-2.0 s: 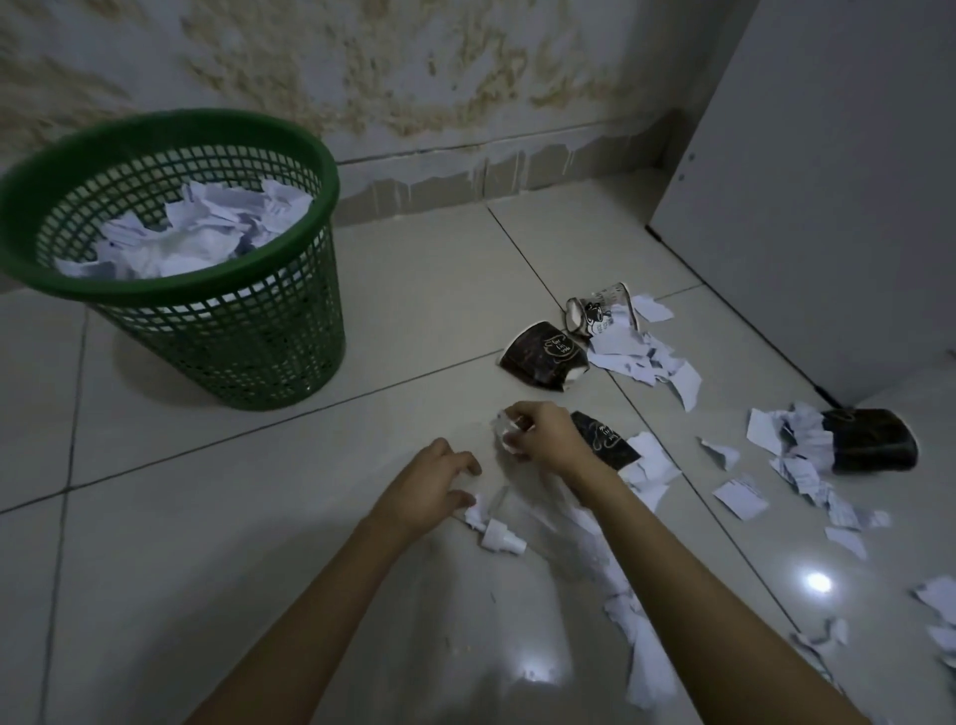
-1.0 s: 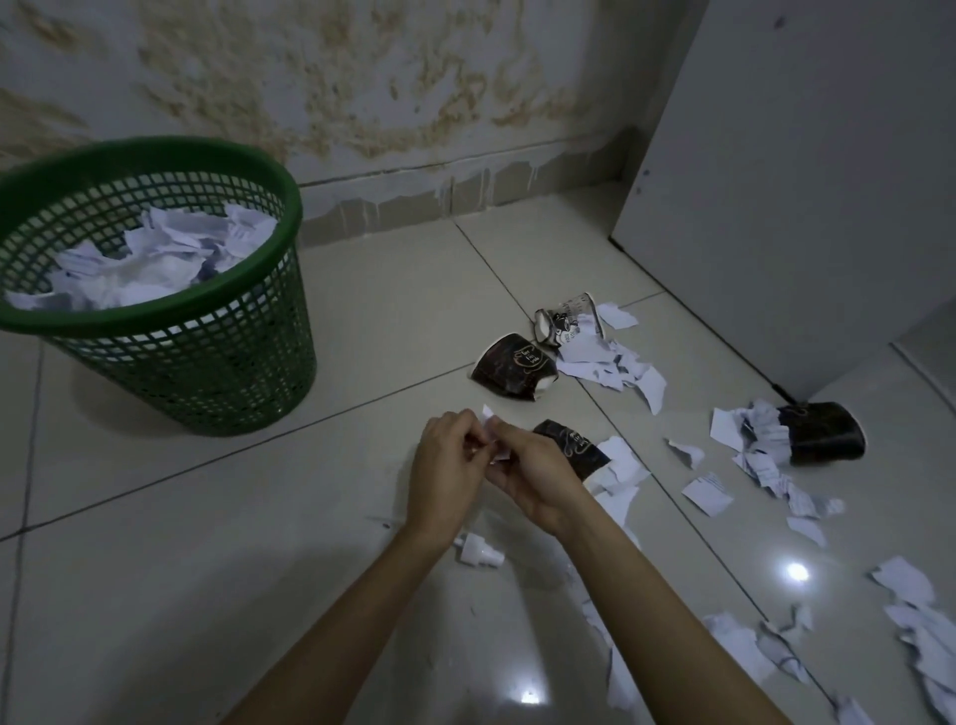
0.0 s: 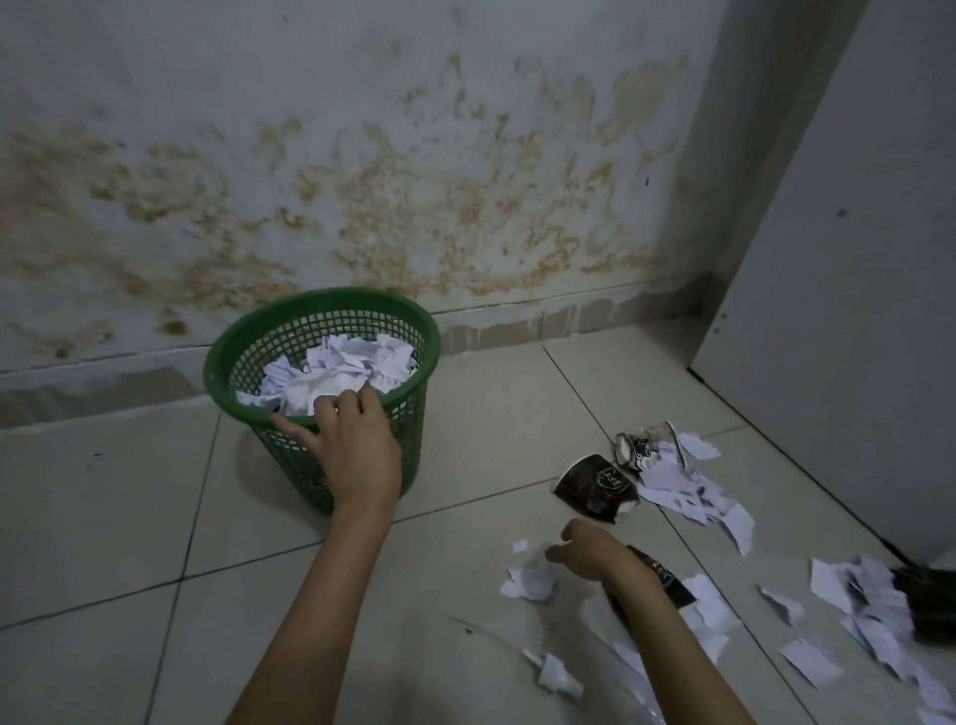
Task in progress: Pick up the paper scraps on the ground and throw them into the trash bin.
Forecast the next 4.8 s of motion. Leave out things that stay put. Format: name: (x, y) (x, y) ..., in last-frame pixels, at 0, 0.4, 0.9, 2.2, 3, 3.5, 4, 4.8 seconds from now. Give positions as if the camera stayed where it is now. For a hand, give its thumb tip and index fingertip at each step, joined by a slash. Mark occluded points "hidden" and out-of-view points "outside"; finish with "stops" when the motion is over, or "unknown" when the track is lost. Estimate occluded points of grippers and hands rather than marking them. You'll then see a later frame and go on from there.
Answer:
green plastic mesh trash bin: (324, 392) (460, 380) (536, 394) stops
dark paper cup with teacup logo: (595, 487) (595, 487) (595, 487) (595, 487) (595, 487) (595, 487) (606, 494) (622, 504)
light patterned paper cup: (650, 450) (650, 450) (650, 450) (650, 450) (659, 451) (666, 473) (679, 499) (713, 536)
bunch of torn white paper scraps: (692, 495) (692, 495) (692, 495) (713, 489) (764, 642) stops
left hand: (372, 425)/(363, 401) (461, 406)/(473, 381) (550, 432)/(557, 408) (643, 489)/(660, 448) (643, 465)/(639, 417) (649, 480)/(657, 454) (669, 518)/(662, 466) (648, 546)/(644, 543)
right hand: (547, 547)/(562, 536) (514, 581)/(522, 517) (571, 574)/(561, 532) (709, 504)/(692, 478) (715, 470)/(695, 459) (643, 436)/(621, 431) (748, 542)/(703, 508) (714, 586)/(701, 563)

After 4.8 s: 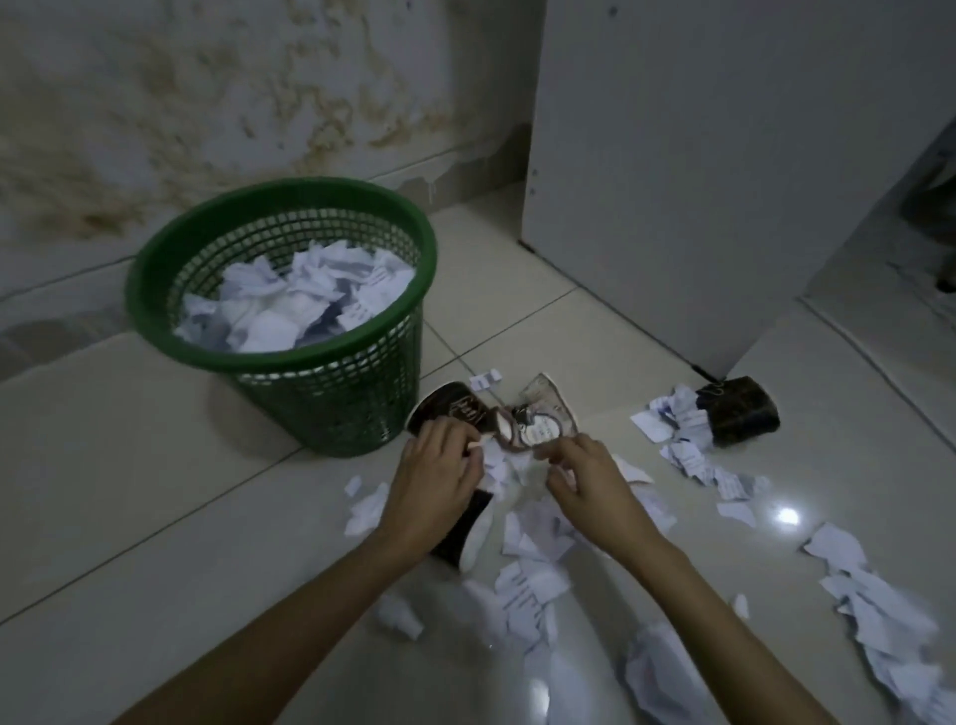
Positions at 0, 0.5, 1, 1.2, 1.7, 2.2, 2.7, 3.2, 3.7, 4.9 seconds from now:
dark paper cup with teacup logo: (448, 408) (454, 416) (454, 416) (450, 406) (449, 435) (434, 449) (426, 463) stops
light patterned paper cup: (538, 416) (538, 416) (538, 416) (538, 416) (526, 421) (528, 421) (533, 404) (504, 413) stops
crumpled dark paper cup: (468, 531) (446, 518) (615, 437) (624, 452) (624, 452) (624, 452) (624, 452) (624, 452) (625, 440) (585, 421)
small white paper scraps: (366, 510) (395, 498) (476, 547) (476, 547) (476, 547) (476, 547) hidden hidden hidden hidden
bunch of torn white paper scraps: (535, 553) (535, 553) (535, 553) (535, 553) (535, 553) (535, 553) (535, 553) (536, 579) (538, 550) (556, 541)
left hand: (473, 446)/(472, 442) (389, 501)/(380, 457) (492, 503)/(494, 481) (486, 440)/(481, 394) (460, 476)/(477, 430) (437, 492)/(448, 454) (509, 536)/(490, 516) (473, 606)/(474, 596) (488, 494)/(502, 456) (506, 499)/(507, 459)
right hand: (542, 464)/(531, 444) (449, 547)/(463, 463) (606, 445)/(647, 432) (575, 387)/(593, 359) (490, 408)/(491, 407) (526, 459)/(517, 372) (518, 434)/(521, 409) (510, 478)/(506, 447) (593, 444)/(647, 404) (654, 451)/(648, 414)

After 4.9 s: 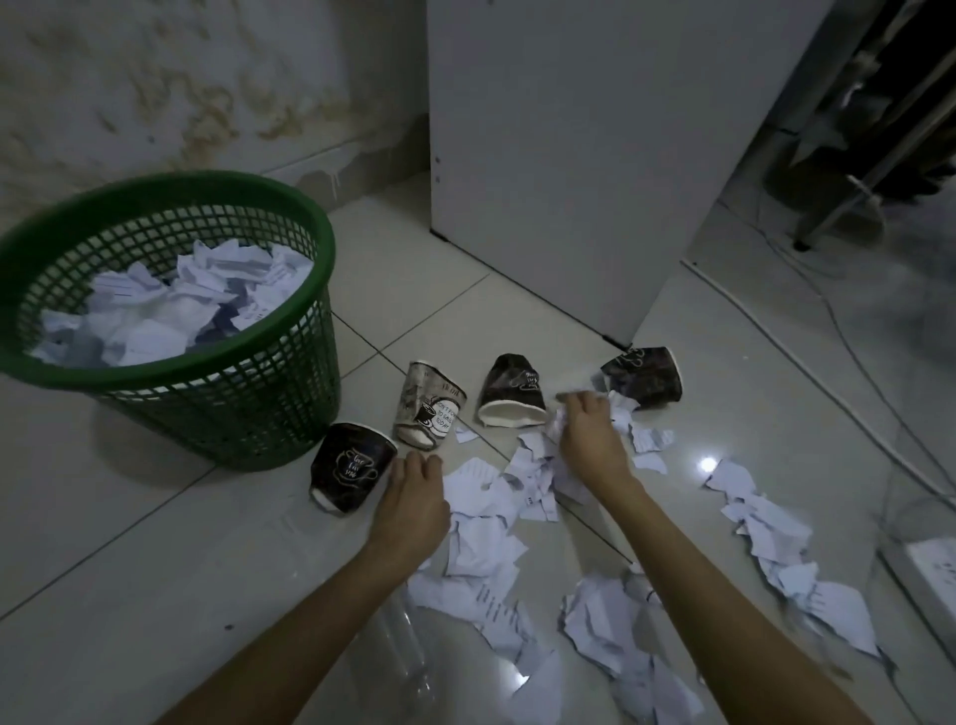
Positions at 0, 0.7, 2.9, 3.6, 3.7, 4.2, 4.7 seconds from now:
bunch of torn white paper scraps: (490, 520) (504, 520) (194, 159) (211, 303) (200, 277) (198, 290) hidden
left hand: (437, 488)/(435, 449) (473, 511)/(473, 482) (204, 173)/(249, 167) (209, 283)/(215, 272) (201, 278)/(207, 298) (439, 418)/(434, 421) (459, 552)/(447, 517)
right hand: (572, 420)/(563, 386) (556, 466)/(550, 439) (191, 178)/(196, 188) (207, 337)/(220, 306) (212, 326)/(218, 295) (484, 430)/(467, 437) (489, 590)/(489, 530)

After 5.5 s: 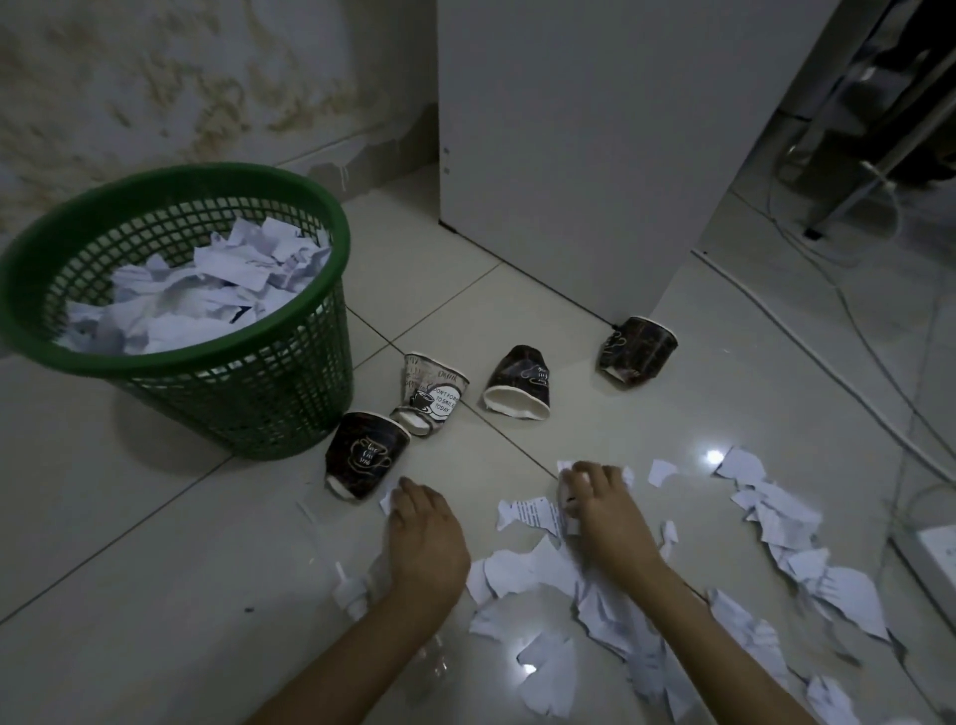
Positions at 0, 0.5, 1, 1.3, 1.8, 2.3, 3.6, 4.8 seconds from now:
pile of torn white paper scraps: (597, 583) (618, 589) (652, 619) (640, 601) (640, 593) (628, 599) (623, 593) (596, 585)
left hand: (438, 518)/(412, 471) (529, 576)/(540, 514) (670, 724)/(629, 577) (611, 621)/(538, 547) (596, 573)/(557, 555) (603, 575)/(564, 532) (553, 558)/(536, 518) (533, 558)/(516, 515)
right hand: (570, 497)/(560, 457) (727, 558)/(744, 514) (765, 664)/(830, 665) (832, 609)/(860, 594) (777, 531)/(797, 509) (672, 515)/(680, 477) (697, 609)/(751, 589) (618, 530)/(642, 481)

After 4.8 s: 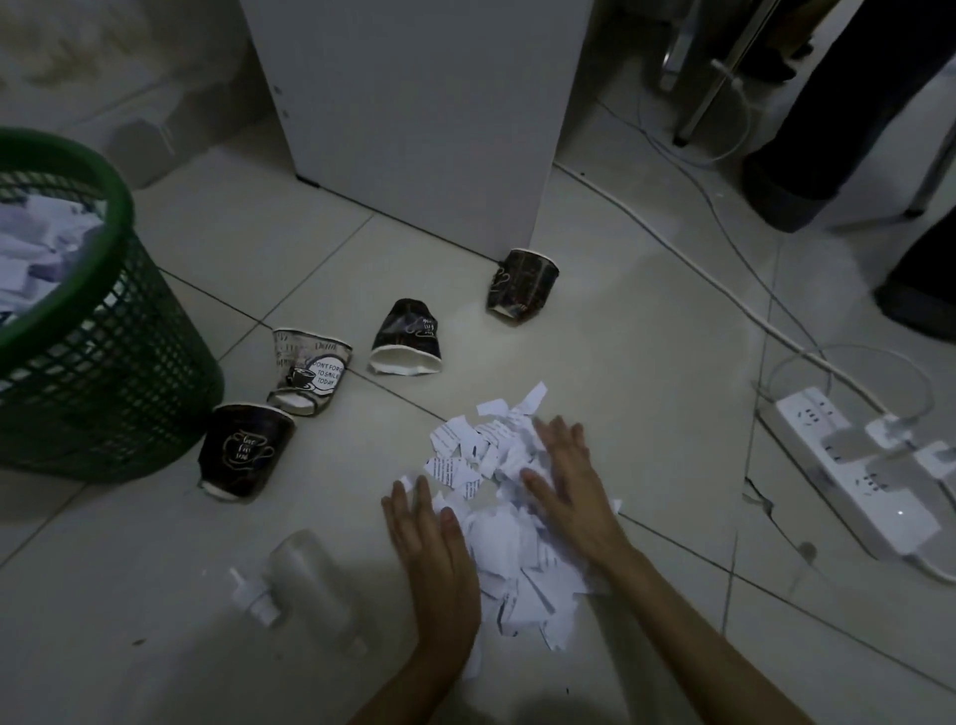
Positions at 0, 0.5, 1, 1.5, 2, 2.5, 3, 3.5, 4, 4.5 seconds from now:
pile of torn white paper scraps: (500, 523) (458, 460) (439, 442) (238, 243) outside (20, 324) (28, 327) outside outside hidden
right hand: (518, 466)/(537, 414) (456, 479)/(443, 455) (430, 424)/(422, 447) (242, 192)/(256, 251) outside (71, 354)/outside (20, 349)/(23, 296) outside (535, 362)/(515, 318) (468, 494)/(438, 448)

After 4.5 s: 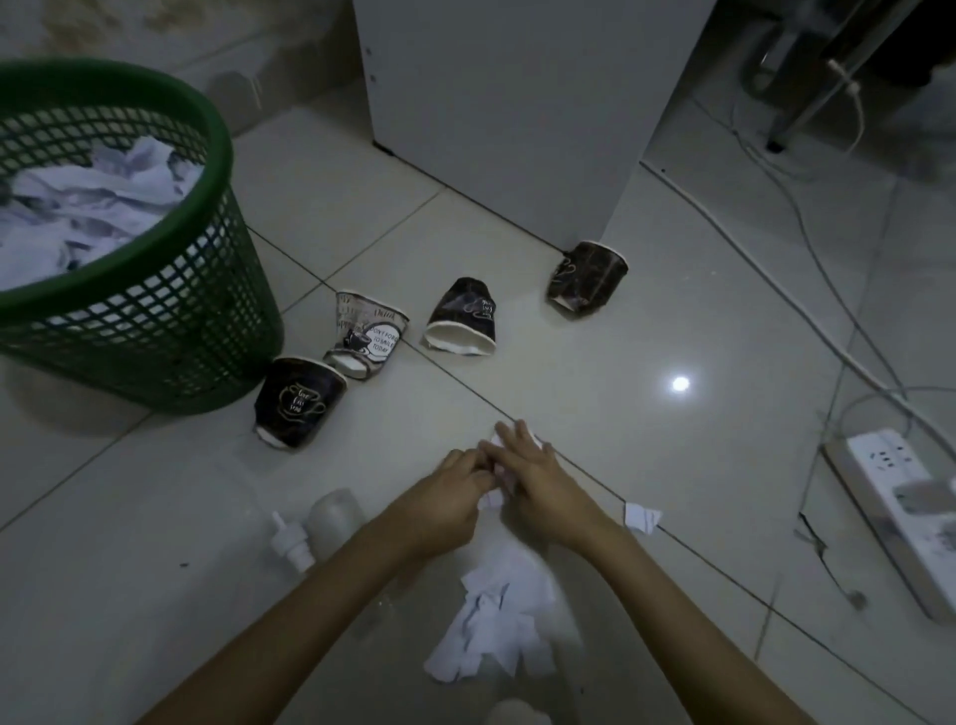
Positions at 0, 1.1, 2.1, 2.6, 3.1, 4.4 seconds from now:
handful of white paper scraps: (496, 613) (513, 490) (472, 470) (473, 414) (220, 280) (74, 215)
left hand: (488, 487)/(514, 455) (505, 539)/(487, 453) (440, 475)/(437, 462) (437, 402)/(495, 409) (244, 217)/(274, 228) (300, 223)/(313, 222)
right hand: (505, 477)/(480, 428) (499, 531)/(571, 464) (465, 467)/(484, 480) (479, 386)/(471, 407) (207, 232)/(238, 269) (264, 213)/(243, 219)

